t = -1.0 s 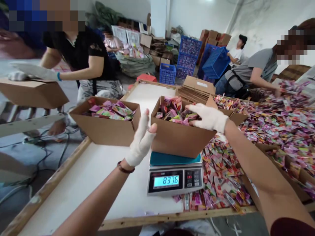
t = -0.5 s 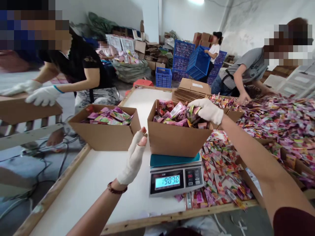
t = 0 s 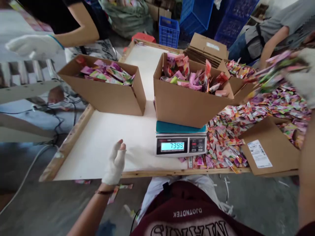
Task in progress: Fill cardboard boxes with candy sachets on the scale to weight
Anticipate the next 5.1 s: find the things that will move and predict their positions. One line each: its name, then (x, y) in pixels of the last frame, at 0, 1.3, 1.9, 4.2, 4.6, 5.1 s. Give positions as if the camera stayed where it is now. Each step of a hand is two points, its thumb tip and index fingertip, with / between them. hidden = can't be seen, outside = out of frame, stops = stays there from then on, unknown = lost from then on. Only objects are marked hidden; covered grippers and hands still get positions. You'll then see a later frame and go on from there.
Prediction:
plain cardboard box of sachets: (190, 95) (190, 95) (190, 95) hidden hidden (127, 81)
labelled cardboard box of sachets: (271, 147) (271, 147) (271, 147) (273, 138) (221, 81) (195, 94)
left hand: (126, 146)/(125, 142) (117, 130)/(117, 125) (172, 80)/(170, 61) unknown
right hand: (273, 71)/(281, 58) (269, 81)/(278, 56) (217, 74)/(219, 74) (286, 135)/(290, 131) (236, 93)/(238, 83) (250, 97)/(261, 79)

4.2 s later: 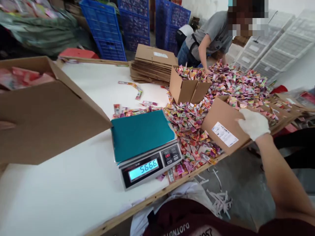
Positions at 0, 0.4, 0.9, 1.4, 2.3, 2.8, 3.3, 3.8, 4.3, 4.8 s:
labelled cardboard box of sachets: (227, 125) (164, 91) (143, 111) (143, 111) (129, 115) (101, 127) (51, 148) outside stops
labelled cardboard box of sachets: hidden (247, 120) (247, 120) (247, 120) (229, 134) (171, 100) (149, 109) stops
few red candy sachets: hidden hidden hidden hidden hidden hidden hidden hidden (134, 73) (206, 103)
right hand: (235, 118)/(237, 114) (184, 97)/(182, 89) (197, 98)/(199, 81) (188, 133)/(190, 127) (232, 129)/(234, 129) (183, 103)/(185, 100) (176, 97)/(175, 80) (141, 82)/(140, 69) (148, 74)/(147, 78) (216, 101)/(221, 94)

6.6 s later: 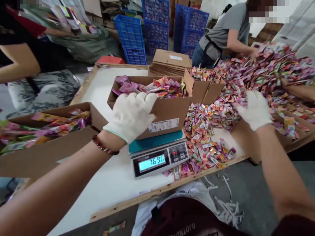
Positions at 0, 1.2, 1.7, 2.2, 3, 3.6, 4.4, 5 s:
labelled cardboard box of sachets: (153, 108) hidden hidden (47, 129) stops
right hand: (236, 106)/(245, 97) (175, 101)/(172, 86) unknown

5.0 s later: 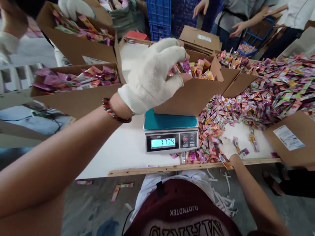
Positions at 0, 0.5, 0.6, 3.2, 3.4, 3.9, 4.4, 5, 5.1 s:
plain cardboard box of sachets: (185, 88) (180, 86) (179, 85) hidden (89, 95) (72, 93) stops
labelled cardboard box of sachets: (293, 139) (293, 139) (293, 139) (175, 87) stops
small bunch of pink and green sachets: hidden hidden hidden hidden hidden hidden (248, 93) (249, 105) (250, 108)
left hand: (185, 77)/(186, 61) (184, 93)/(178, 77) (181, 95)/(175, 83) unknown
right hand: (220, 146)/(217, 141) (222, 86)/(221, 76) (211, 78)/(211, 72) (191, 91)/(191, 85) (224, 92)/(233, 74) (211, 127)/(213, 125) (255, 82)/(252, 80) unknown

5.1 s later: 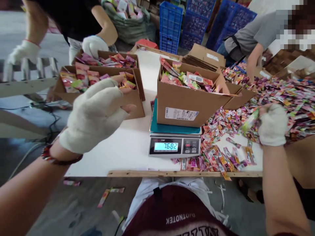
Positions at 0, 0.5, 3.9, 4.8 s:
labelled cardboard box of sachets: (191, 97) (191, 97) (96, 99) hidden
small bunch of pink and green sachets: (251, 121) (239, 122) hidden hidden
left hand: (133, 106)/(133, 91) (196, 79)/(192, 79) (89, 103)/(82, 101) unknown
right hand: (260, 107)/(263, 109) (252, 112)/(254, 111) (255, 110)/(249, 106) (203, 127)/(209, 119)

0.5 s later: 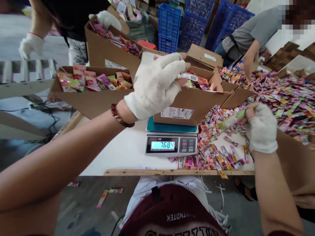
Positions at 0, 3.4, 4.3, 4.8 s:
labelled cardboard box of sachets: (187, 98) (93, 98) hidden hidden
handful of candy sachets: hidden hidden (209, 119) (239, 57)
left hand: (187, 75)/(185, 77) (86, 103)/(79, 100) unknown
right hand: (246, 109)/(248, 108) (251, 107)/(245, 104) (201, 126)/(207, 118) (240, 68)/(235, 60)

